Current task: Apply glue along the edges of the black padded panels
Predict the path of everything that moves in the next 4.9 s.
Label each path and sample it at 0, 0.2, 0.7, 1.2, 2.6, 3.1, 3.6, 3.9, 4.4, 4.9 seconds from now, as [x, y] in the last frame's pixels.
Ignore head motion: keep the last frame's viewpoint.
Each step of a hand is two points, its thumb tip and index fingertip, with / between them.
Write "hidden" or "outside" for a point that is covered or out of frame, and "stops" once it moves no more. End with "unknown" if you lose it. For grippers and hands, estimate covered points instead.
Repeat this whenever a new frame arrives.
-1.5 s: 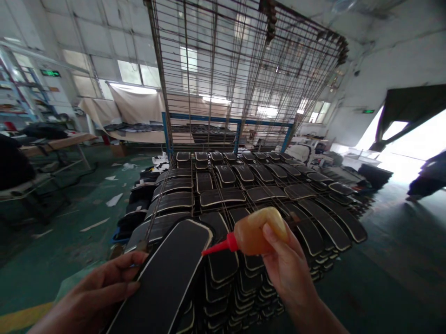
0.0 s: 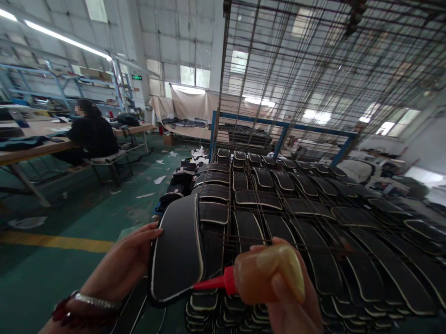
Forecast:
glue squeeze bottle with red nozzle: [263, 275] [266, 258] [258, 271] [256, 267] hidden hidden [239, 262] [269, 243] [289, 226] [284, 229]
black padded panel: [178, 249] [184, 242] [187, 239] [181, 239] [217, 223] [201, 244] [198, 263] [196, 262] [194, 270] [196, 268]
left hand: [165, 236]/[167, 226] [163, 244]/[159, 238] [167, 245]/[164, 236] [163, 247]/[157, 239] [216, 233]/[212, 234] [167, 234]/[184, 249] [192, 262]/[198, 245] [190, 264]/[188, 237] [167, 274]/[173, 245] [176, 277]/[191, 249]
right hand: [276, 272]/[276, 243] [278, 256]/[279, 237] [271, 271]/[277, 246] [266, 263]/[271, 240] unknown

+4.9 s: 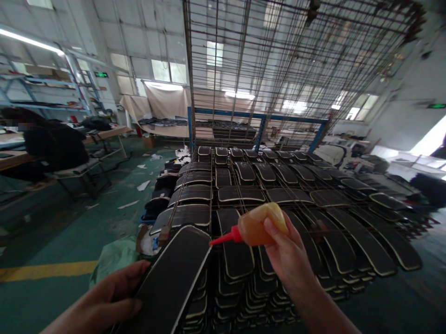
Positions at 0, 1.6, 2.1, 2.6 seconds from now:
glue squeeze bottle with red nozzle: [259, 225] hidden [235, 250] [227, 243]
black padded panel: [169, 283] [141, 298] [148, 319] [157, 307]
left hand: [142, 301]/[164, 262] [140, 278]/[145, 257] [147, 305]/[160, 273] [156, 297]/[169, 268]

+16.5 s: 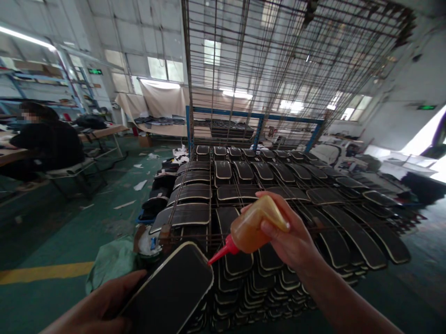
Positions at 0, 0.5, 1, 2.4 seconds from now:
glue squeeze bottle with red nozzle: [255, 225] [257, 220] [251, 237] [217, 325]
black padded panel: hidden hidden [165, 289] [132, 298]
right hand: [262, 223]/[260, 197] [265, 213]/[268, 203] [260, 230]/[263, 218] [231, 318]/[231, 268]

